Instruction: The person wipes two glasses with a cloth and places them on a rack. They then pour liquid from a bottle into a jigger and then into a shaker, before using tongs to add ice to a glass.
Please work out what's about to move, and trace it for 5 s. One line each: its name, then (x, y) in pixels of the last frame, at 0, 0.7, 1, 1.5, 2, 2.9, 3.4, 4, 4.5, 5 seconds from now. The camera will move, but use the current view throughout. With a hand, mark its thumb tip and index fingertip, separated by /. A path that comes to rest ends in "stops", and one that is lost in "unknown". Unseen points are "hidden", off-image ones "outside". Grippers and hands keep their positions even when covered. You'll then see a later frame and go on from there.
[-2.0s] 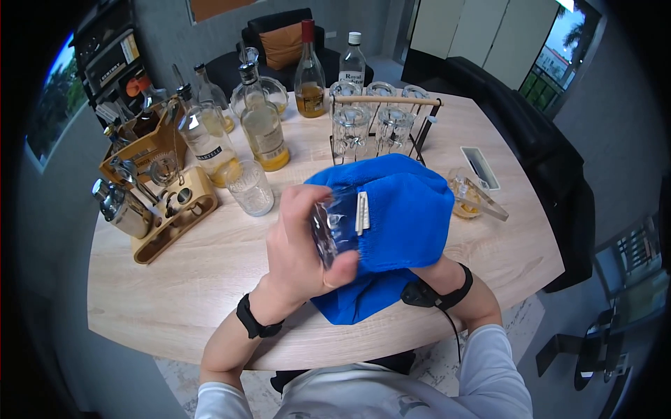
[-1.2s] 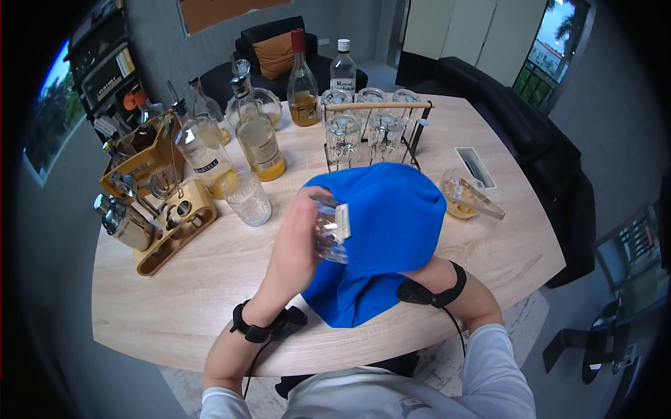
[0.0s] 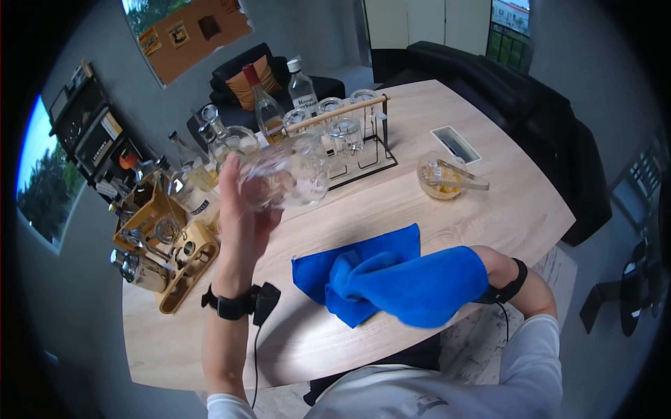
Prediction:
clear drinking glass: (283, 176) (392, 99) (389, 107) (387, 128) (387, 132) (381, 129) stops
clear drinking glass: (298, 124) (298, 124) (298, 124) (298, 124) (298, 124) (298, 124) (296, 123) (295, 124) (273, 94) (210, 189)
blue microfiber cloth: (411, 285) (420, 264) (429, 267) (436, 270) (435, 269) (404, 245) (389, 243) (389, 240) (395, 237) (412, 212)
left hand: (229, 154)/(272, 154) (411, 95)/(389, 70) (407, 105)/(386, 83) (405, 125)/(380, 103) (407, 120)/(374, 103) (304, 98)/(308, 77) (309, 118)/(298, 100) (310, 116)/(291, 117) (280, 79)/(262, 83) (165, 179)/(189, 173)
right hand: (396, 278)/(363, 283) (434, 298)/(392, 292) (447, 298)/(401, 292) (448, 301)/(397, 300) (451, 301)/(394, 302) (393, 291)/(380, 272) (367, 268)/(338, 248) (362, 252)/(346, 266) (374, 271)/(371, 262) (382, 188)/(341, 171)

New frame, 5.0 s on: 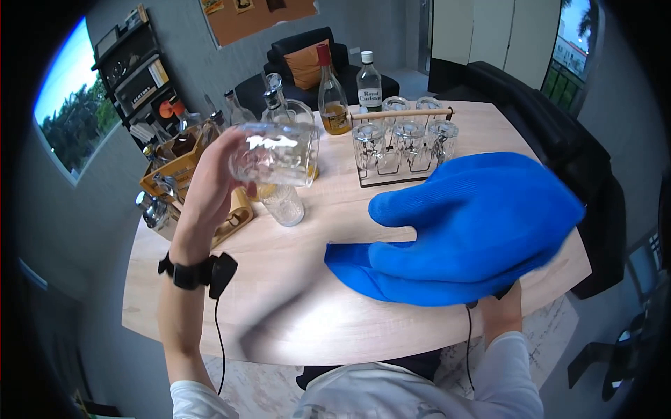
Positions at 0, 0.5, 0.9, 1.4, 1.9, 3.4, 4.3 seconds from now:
clear drinking glass: (275, 154) (252, 196) (287, 196) (340, 224) (346, 224) (340, 229) (339, 246)
blue microfiber cloth: (480, 225) (467, 223) (402, 233) (391, 253) (388, 249) (380, 269) (388, 279)
left hand: (233, 130)/(258, 132) (203, 186)/(232, 167) (235, 203)/(249, 164) (334, 245)/(308, 187) (290, 254)/(295, 169) (272, 235)/(305, 177) (235, 239)/(301, 177)
right hand: (464, 198)/(422, 171) (435, 195)/(418, 162) (372, 231)/(380, 193) (357, 257)/(337, 216) (338, 280)/(322, 240) (346, 279)/(332, 253) (355, 295)/(332, 265)

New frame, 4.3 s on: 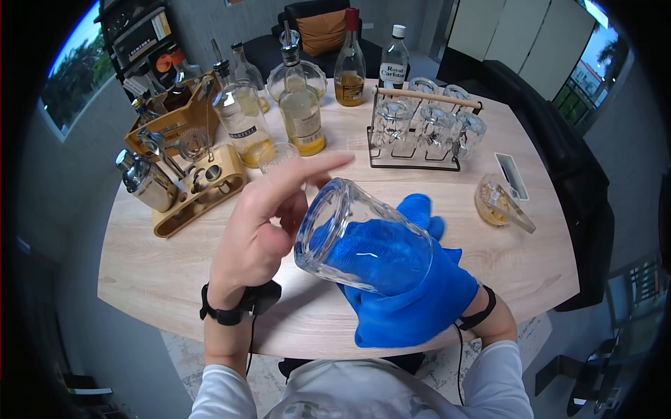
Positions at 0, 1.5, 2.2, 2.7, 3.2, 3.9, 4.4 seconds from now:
clear drinking glass: (364, 241) (356, 224) (356, 217) (365, 210) (354, 221) (367, 210) (365, 224)
blue microfiber cloth: (409, 281) (403, 279) (404, 267) (406, 271) (406, 267) (412, 262) (414, 276)
left hand: (262, 251)/(335, 152) (348, 241)/(350, 161) (362, 213)/(350, 159) (335, 246)/(351, 138) (356, 211)/(353, 170) (335, 202)/(352, 161) (359, 250)/(359, 151)
right hand: (369, 294)/(346, 258) (365, 310)/(343, 246) (362, 281)/(352, 238) (379, 314)/(350, 284) (386, 248)/(377, 232) (372, 271)/(367, 227) (366, 312)/(341, 249)

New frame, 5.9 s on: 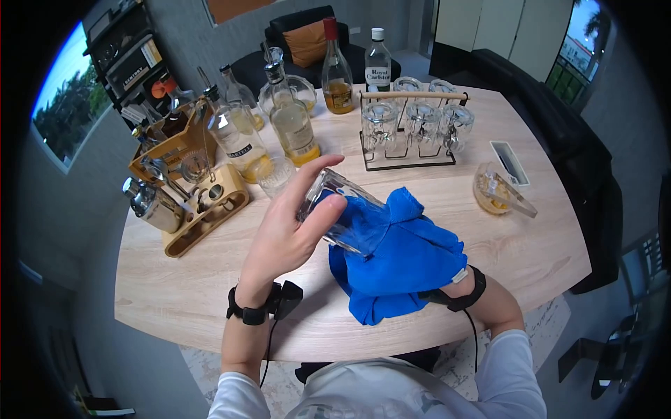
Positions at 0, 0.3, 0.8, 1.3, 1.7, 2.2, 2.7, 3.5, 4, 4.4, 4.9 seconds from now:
clear drinking glass: (344, 213) (347, 217) (344, 213) (352, 213) (347, 216) (354, 208) (351, 215) (348, 221) (357, 212) (283, 179) (346, 226)
blue microfiber cloth: (402, 257) (399, 266) (407, 247) (404, 259) (408, 251) (407, 253) (406, 255) (410, 253) (413, 249) (423, 216) (409, 240)
left hand: (343, 202)/(336, 161) (341, 235)/(340, 149) (333, 193)/(331, 155) (317, 237)/(322, 141) (341, 201)/(331, 168) (334, 214)/(331, 157) (358, 228)/(335, 171) (349, 216)/(338, 175) (342, 215)/(331, 161) (264, 177)/(256, 144) (371, 237)/(345, 188)
right hand: (359, 272)/(343, 220) (365, 296)/(331, 239) (372, 245)/(369, 215) (367, 297)/(340, 238) (373, 264)/(361, 225) (366, 285)/(337, 243) (364, 265)/(359, 249) (370, 279)/(354, 232) (368, 274)/(340, 219) (377, 262)/(354, 198) (349, 254)/(348, 190)

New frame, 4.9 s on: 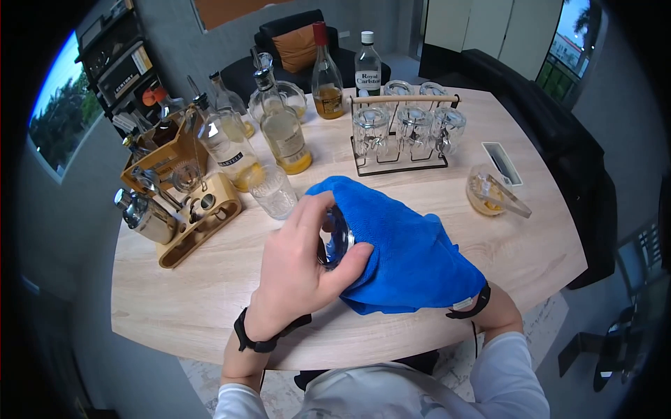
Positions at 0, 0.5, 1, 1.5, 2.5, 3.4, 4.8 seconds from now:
clear drinking glass: (340, 237) (297, 209) (330, 233) (312, 218) (324, 229) (342, 231) (339, 228)
blue microfiber cloth: (404, 249) (390, 236) (394, 246) (383, 241) (386, 252) (401, 251) (410, 244)
left hand: (365, 247)/(338, 198) (274, 193)/(280, 173) (367, 248)/(333, 196) (323, 216)/(303, 183) (344, 231)/(322, 195) (364, 247)/(335, 186) (373, 259)/(338, 197)
right hand: (343, 265)/(340, 201) (349, 255)/(338, 201) (336, 262)/(342, 221) (333, 254)/(321, 212) (334, 275)/(325, 210) (339, 272)/(344, 212) (353, 264)/(352, 205)

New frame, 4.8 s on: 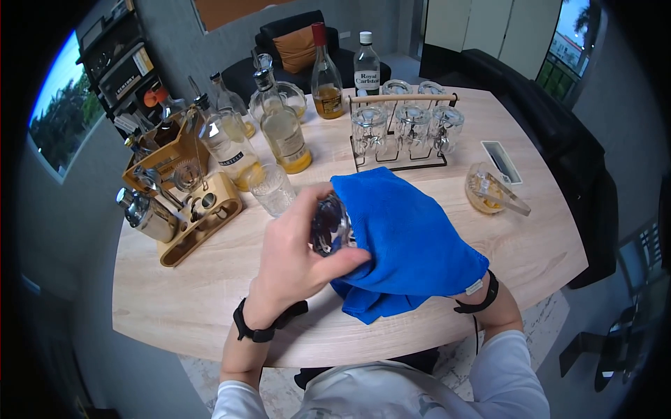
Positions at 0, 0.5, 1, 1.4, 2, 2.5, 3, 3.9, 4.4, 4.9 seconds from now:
clear drinking glass: (335, 223) (340, 224) (333, 221) (344, 234) (330, 227) (333, 234) (344, 214) (326, 209) (350, 228) (353, 235)
blue microfiber cloth: (406, 239) (408, 239) (403, 245) (405, 240) (404, 248) (395, 250) (400, 243) (422, 228) (407, 238) (420, 214)
left hand: (368, 254)/(335, 193) (364, 239)/(325, 188) (310, 217)/(306, 180) (371, 246)/(338, 195) (313, 228)/(307, 183) (351, 247)/(329, 200) (310, 217)/(312, 158) (266, 167)/(330, 176) (306, 186)/(344, 186) (304, 183)/(345, 185)
right hand: (349, 259)/(348, 201) (356, 250)/(357, 200) (348, 271)/(344, 190) (348, 256)/(348, 192) (345, 279)/(340, 198) (334, 275)/(332, 196) (349, 275)/(355, 178) (406, 239)/(397, 168) (361, 268)/(365, 182) (388, 197)/(380, 180)

